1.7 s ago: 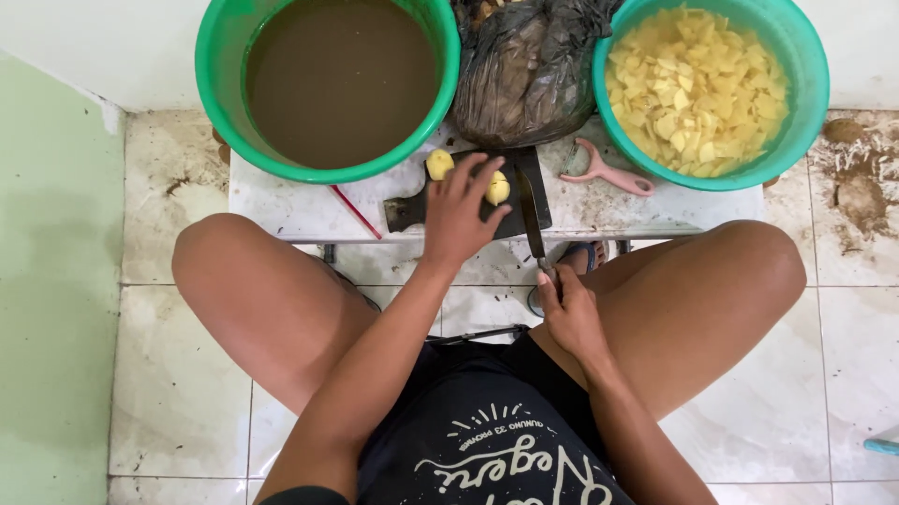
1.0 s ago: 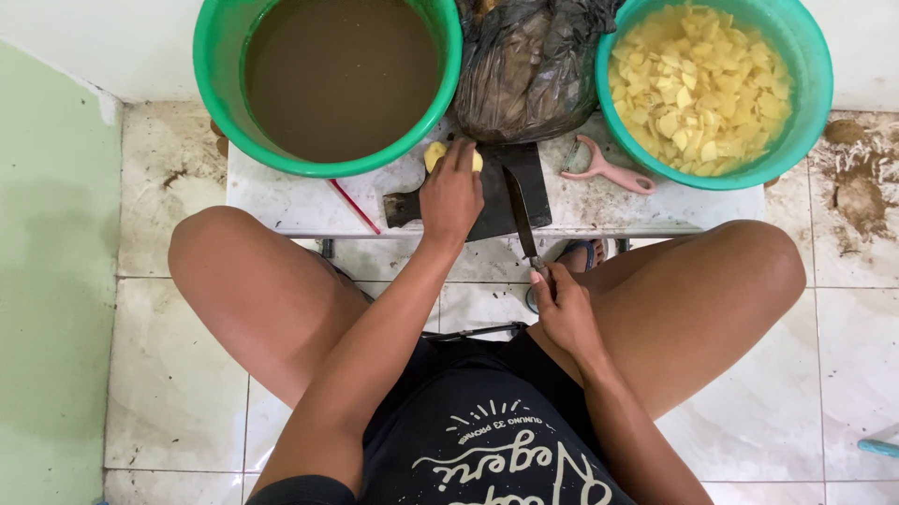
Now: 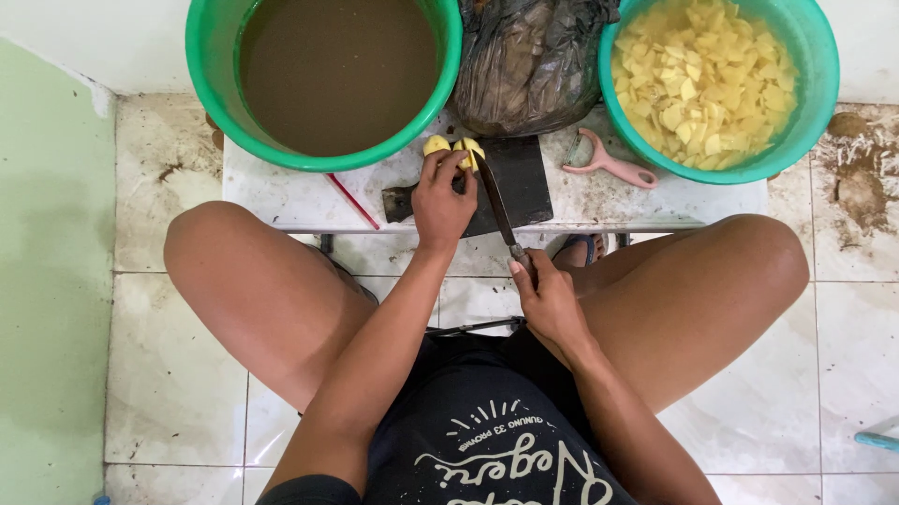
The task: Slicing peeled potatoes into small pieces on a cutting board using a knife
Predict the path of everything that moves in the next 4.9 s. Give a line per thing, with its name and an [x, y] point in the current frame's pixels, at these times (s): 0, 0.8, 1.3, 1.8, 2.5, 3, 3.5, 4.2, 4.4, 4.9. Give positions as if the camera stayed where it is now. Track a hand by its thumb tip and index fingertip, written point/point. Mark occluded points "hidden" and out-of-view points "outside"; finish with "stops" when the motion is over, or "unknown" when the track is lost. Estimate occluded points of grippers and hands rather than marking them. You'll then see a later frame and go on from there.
kitchen knife: [506, 226] [530, 230] [531, 233] [529, 243] [523, 245] [521, 240] [519, 239] [519, 247] [515, 242] [525, 258]
peeled potato wedge: hidden [479, 191] [486, 204] [496, 194] stops
left hand: [464, 168]/[466, 152] [477, 197]/[479, 186] [485, 210]/[485, 195] [497, 199]/[498, 192] [497, 201]/[495, 197] [495, 202]/[494, 187] stops
right hand: [517, 263]/[518, 258] [537, 268]/[542, 260] [538, 273]/[541, 266] [536, 282]/[540, 276] [531, 286]/[537, 278] [527, 284]/[531, 277] [526, 281]/[533, 274] [525, 292]/[537, 285] [520, 283]/[533, 281] [532, 307]/[544, 300]

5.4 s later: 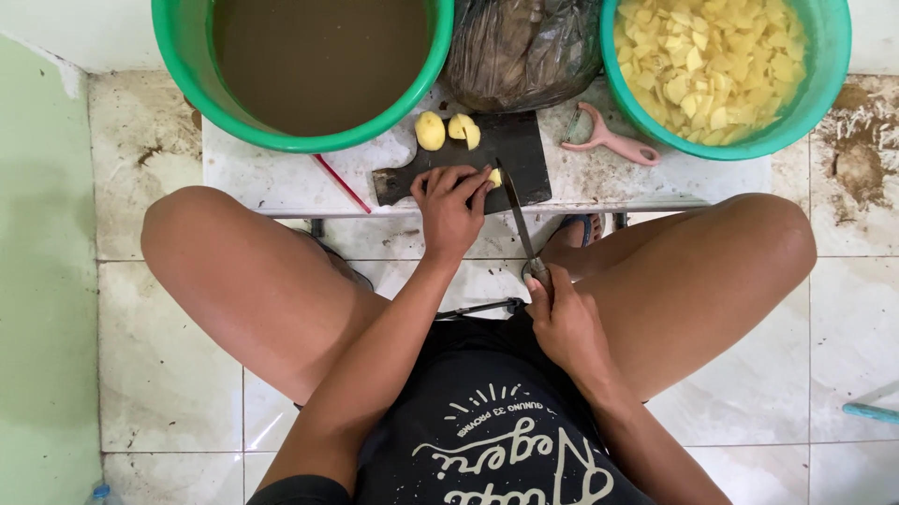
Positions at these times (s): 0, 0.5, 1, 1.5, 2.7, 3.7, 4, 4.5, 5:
kitchen knife: [523, 231] [515, 228] [512, 224] [525, 243] [511, 222] [523, 240] [513, 233] [509, 227] [524, 251]
right hand: [529, 282]/[538, 271] [519, 279]/[535, 270] [512, 265]/[530, 257] [533, 294]/[545, 287] [514, 268]/[530, 261] [526, 289]/[541, 281] [517, 283]/[534, 276] [511, 273]/[530, 264] [530, 304]/[546, 297]

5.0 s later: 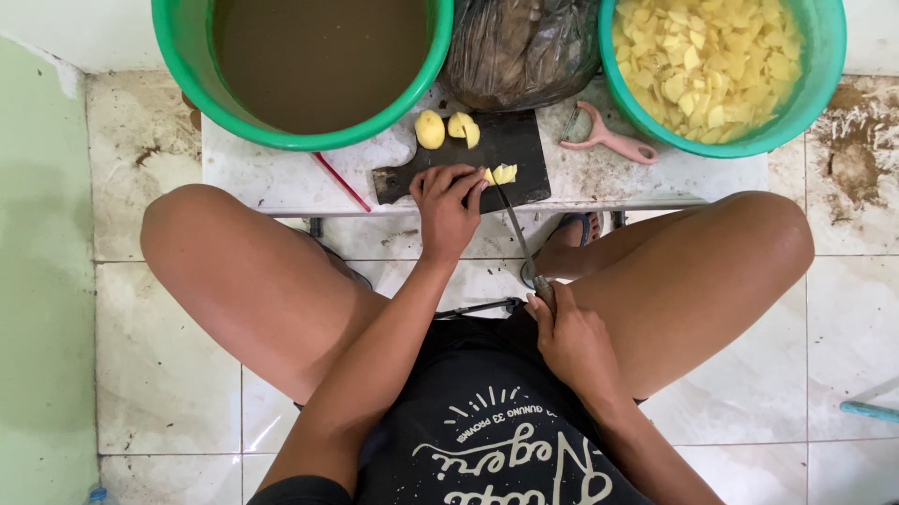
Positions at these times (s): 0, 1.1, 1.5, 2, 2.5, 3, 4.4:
kitchen knife: [524, 248] [508, 225] [514, 240] [516, 235] [510, 232] stops
right hand: [530, 301]/[546, 294] [513, 278]/[533, 267] [516, 290]/[538, 280] [521, 284]/[537, 276] [514, 279]/[531, 268] stops

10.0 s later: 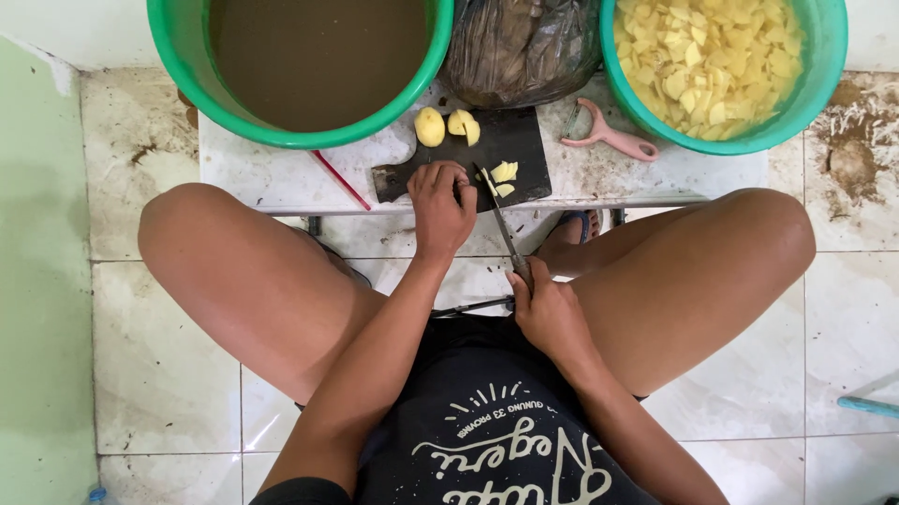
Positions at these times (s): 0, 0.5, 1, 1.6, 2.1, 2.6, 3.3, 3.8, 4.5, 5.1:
kitchen knife: [504, 230] [509, 229] [511, 229] [540, 221] [574, 223] [582, 226] [570, 221] [549, 232] [529, 236] [535, 230]
left hand: [458, 181]/[464, 186] [457, 175]/[468, 183] [461, 182]/[467, 178] [500, 205]/[509, 187] [535, 192]/[541, 171] [497, 180]/[501, 156] [471, 160]/[472, 162] [494, 167]/[493, 157] [469, 151]/[456, 130] [464, 146]/[452, 128]
right hand: [508, 275]/[524, 263] [518, 274]/[528, 261] [520, 273]/[529, 261] [539, 256]/[559, 233] [584, 273]/[599, 237] [591, 274]/[606, 243] [573, 267]/[587, 244] [557, 274]/[567, 251] [543, 277]/[551, 254] [544, 273]/[554, 255]

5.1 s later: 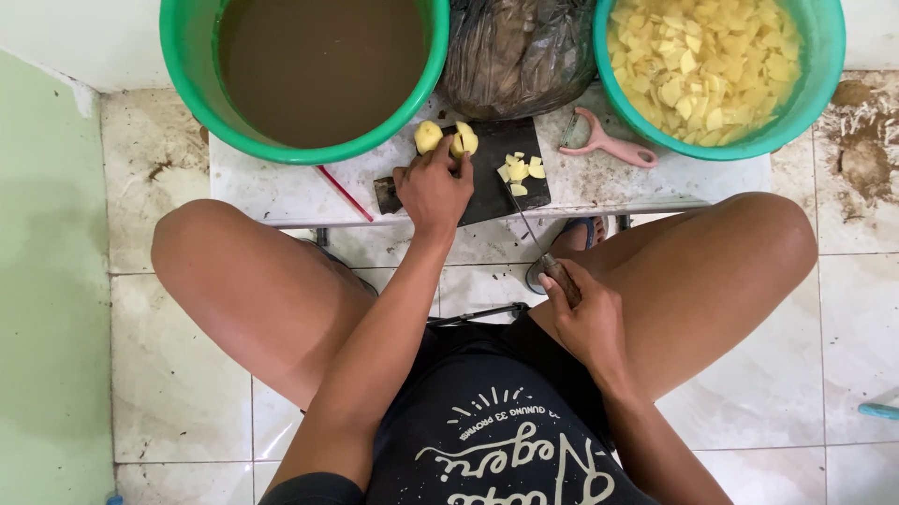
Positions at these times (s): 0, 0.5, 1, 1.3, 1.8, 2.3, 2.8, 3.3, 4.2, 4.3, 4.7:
kitchen knife: [534, 236] [529, 239] [515, 232] [508, 235] [507, 234] [510, 232] [507, 234] stops
peeled potato wedge: [457, 146] [463, 176] [477, 174] stops
left hand: [464, 154]/[452, 137] [452, 180]/[457, 168] [474, 178]/[478, 171] stops
right hand: [544, 278]/[554, 261] [536, 281]/[549, 260] [527, 282]/[537, 266] [517, 286]/[529, 269] [514, 286]/[525, 269] [519, 286]/[530, 267] [514, 288]/[527, 268] [508, 274]/[520, 259] [510, 285]/[524, 270] stops

